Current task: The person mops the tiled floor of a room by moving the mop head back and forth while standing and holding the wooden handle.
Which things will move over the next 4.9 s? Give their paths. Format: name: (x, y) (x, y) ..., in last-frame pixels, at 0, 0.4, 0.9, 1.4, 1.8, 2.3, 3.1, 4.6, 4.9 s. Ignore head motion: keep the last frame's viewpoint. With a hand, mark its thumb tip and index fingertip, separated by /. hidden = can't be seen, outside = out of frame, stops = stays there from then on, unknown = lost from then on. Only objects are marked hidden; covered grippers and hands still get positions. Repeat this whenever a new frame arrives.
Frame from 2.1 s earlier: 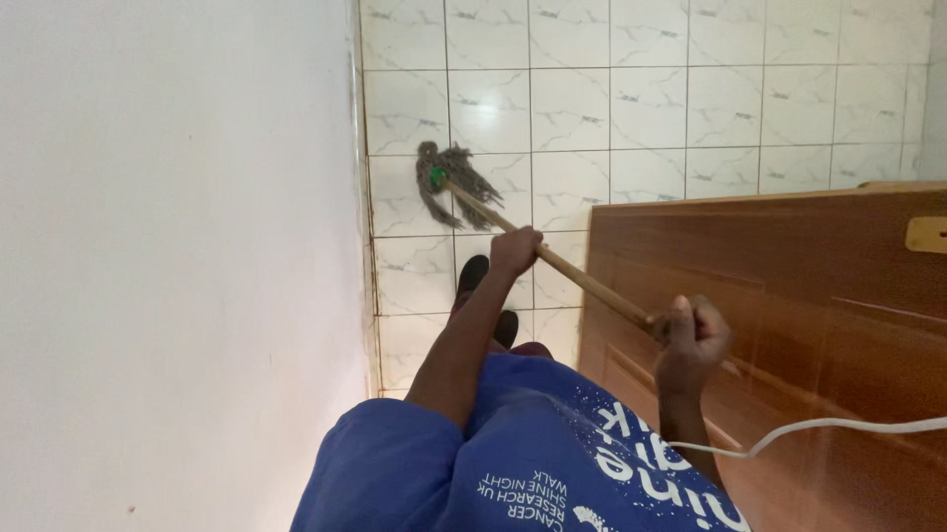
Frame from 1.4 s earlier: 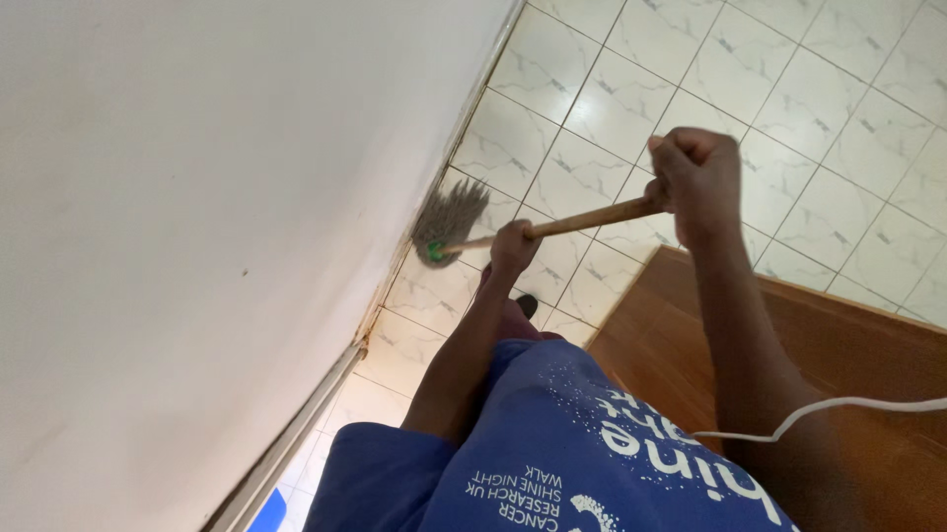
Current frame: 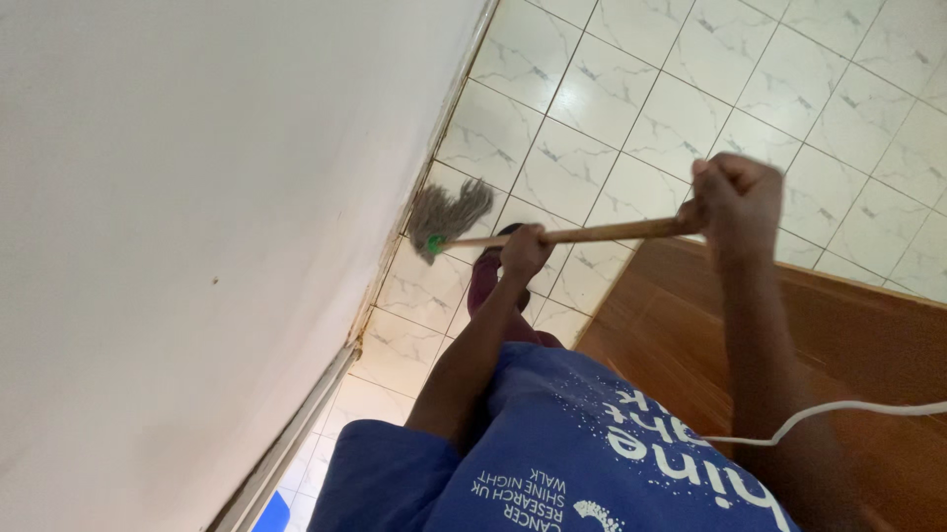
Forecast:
string mop with wooden handle: (485, 242) (487, 254) (627, 147) (632, 185) (610, 165) (847, 101) (904, 96) outside outside
left hand: (555, 236)/(543, 238) (535, 265)/(528, 266) (642, 204)/(631, 199) (656, 251)/(650, 246) (622, 211)/(619, 211) (771, 184)/(776, 178) (822, 205)/(827, 202) outside outside
right hand: (701, 164)/(705, 197) (679, 241)/(675, 276) (733, 279)/(725, 307) outside/(920, 305) (851, 242)/(830, 264) outside outside outside outside

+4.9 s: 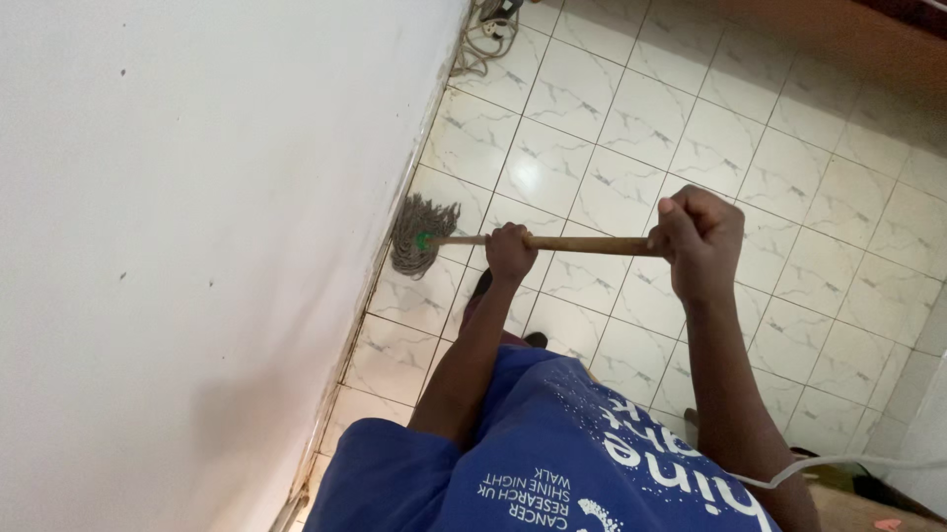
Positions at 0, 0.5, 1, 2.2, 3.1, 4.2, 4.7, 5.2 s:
string mop with wooden handle: (471, 239) (511, 144) (509, 177) (521, 229) (661, 260) (728, 197) (802, 164) (734, 132)
left hand: (530, 240)/(527, 239) (540, 189)/(528, 184) (543, 202)/(537, 202) (539, 260)/(533, 257) (667, 320)/(659, 312) (722, 257)/(712, 255) (784, 228)/(779, 227) (688, 203)/(687, 193)
right hand: (664, 201)/(667, 227) (596, 251)/(605, 268) (669, 202)/(673, 231) (658, 310)/(661, 335) outside/(892, 396) outside outside (929, 227)/(911, 249)

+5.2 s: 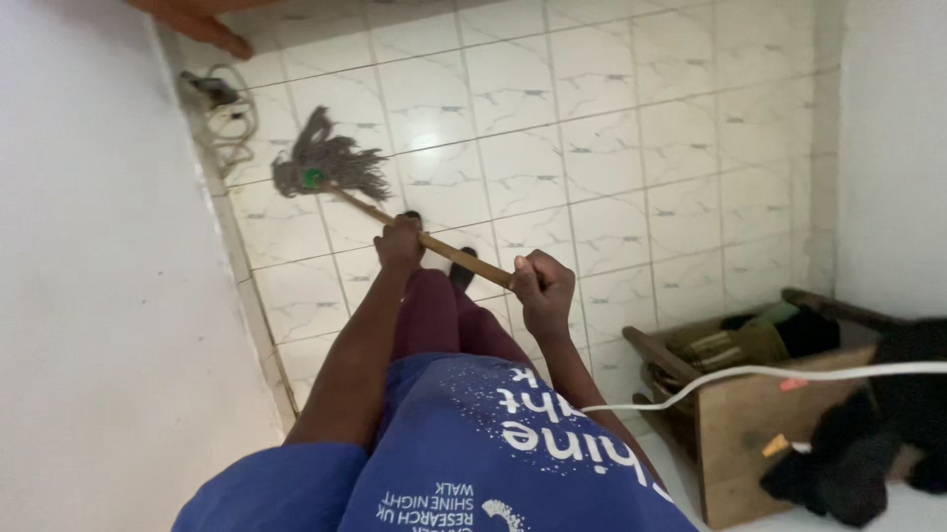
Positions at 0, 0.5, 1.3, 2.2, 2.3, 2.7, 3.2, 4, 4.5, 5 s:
string mop with wooden handle: (370, 210) (488, 162) (314, 128) (303, 138) (311, 114) (413, 86) (445, 131) (334, 92) (234, 101) (254, 89)
left hand: (425, 244)/(421, 234) (548, 226)/(537, 221) (399, 177)/(398, 169) (396, 170)/(386, 170) (400, 158)/(391, 158) (471, 158)/(462, 153) (513, 194)/(505, 191) (401, 149)/(400, 149) (320, 146)/(312, 146) (349, 133)/(339, 133)
right hand: (526, 260)/(526, 285) (586, 282)/(581, 319) (465, 175)/(465, 213) (405, 174)/(429, 206) (414, 176)/(438, 208) (471, 208)/(477, 233) (552, 187)/(539, 226) (454, 183)/(450, 216) (312, 176)/(331, 191) (317, 122)/(340, 146)

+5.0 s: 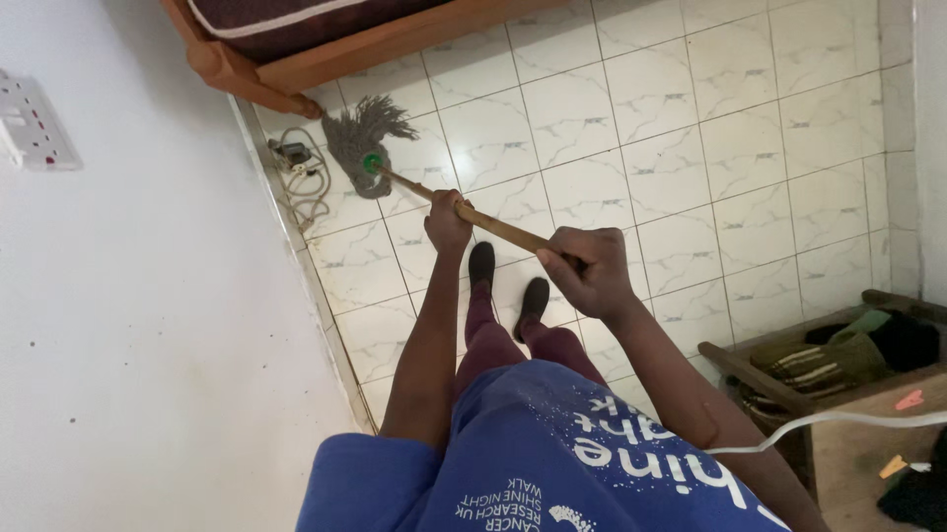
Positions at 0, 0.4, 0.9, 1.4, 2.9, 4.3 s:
string mop with wooden handle: (416, 188) (454, 118) (551, 110) (447, 158) (599, 267) (680, 292)
left hand: (470, 201)/(461, 203) (509, 160)/(501, 158) (606, 158)/(591, 158) (508, 179)/(501, 178) (616, 308)/(613, 304) (662, 346)/(658, 340)
right hand: (539, 246)/(554, 262) (582, 222)/(588, 236) (665, 185)/(669, 227) (629, 175)/(630, 208) (860, 395)/(834, 412) (872, 479)/(824, 486)

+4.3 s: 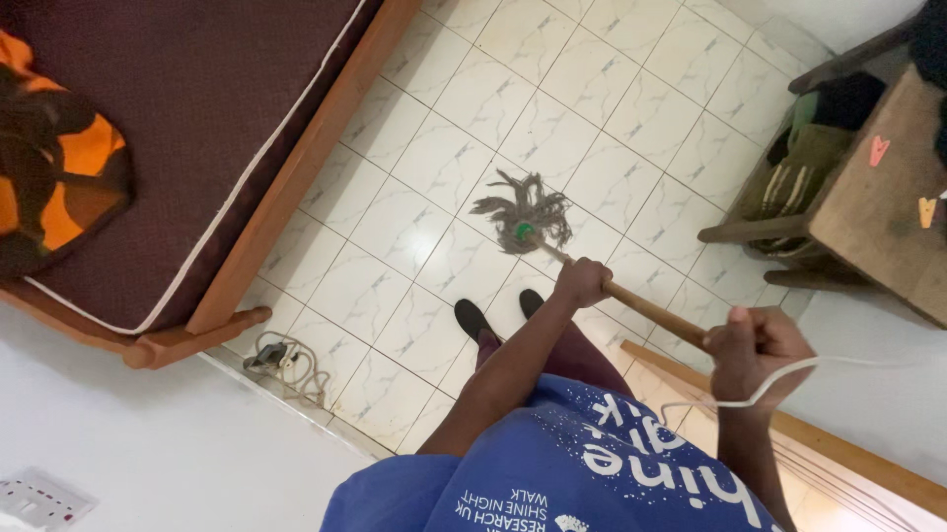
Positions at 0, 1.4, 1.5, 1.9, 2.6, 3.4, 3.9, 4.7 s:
string mop with wooden handle: (556, 254) (578, 132) (612, 116) (743, 150) (635, 93) (442, 44) (435, 105) outside
left hand: (609, 292)/(603, 289) (612, 176)/(602, 178) (643, 172)/(630, 174) (740, 236)/(724, 229) (675, 172)/(671, 171) (507, 94)/(505, 91) (502, 149)/(498, 149) (627, 60)/(618, 60)
right hand: (738, 306)/(721, 337) (744, 168)/(755, 187) (782, 165)/(789, 186) (896, 202)/(887, 226) (887, 82)/(870, 105) outside/(603, 14) (626, 20)/(626, 39) outside

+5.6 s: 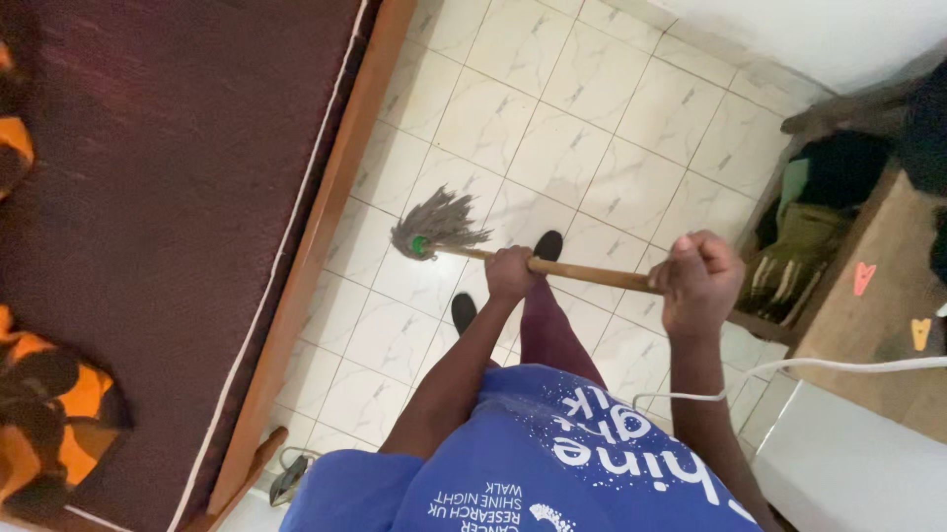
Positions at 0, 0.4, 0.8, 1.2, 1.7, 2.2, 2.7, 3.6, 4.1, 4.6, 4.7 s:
string mop with wooden handle: (473, 253) (593, 159) (698, 109) (630, 124) (515, 28) outside (432, 91) (612, 114) (548, 119) (725, 155) (757, 172)
left hand: (546, 273)/(534, 269) (627, 197)/(618, 195) (722, 182)/(717, 178) (676, 188)/(677, 190) (559, 97)/(562, 98) (471, 49)/(466, 43) (495, 137)/(493, 135) (616, 201)/(614, 195) (549, 186)/(541, 181) (671, 223)/(661, 216) (692, 242)/(684, 235)
right hand: (683, 239)/(675, 259) (842, 205)/(828, 230) (926, 211)/(905, 243) (898, 254)/(884, 285) (634, 113)/(626, 142) (505, 19)/(514, 37) (589, 22)/(590, 53) (770, 137)/(743, 160) (688, 163)/(674, 178) (813, 275)/(799, 288) (829, 303)/(816, 314)

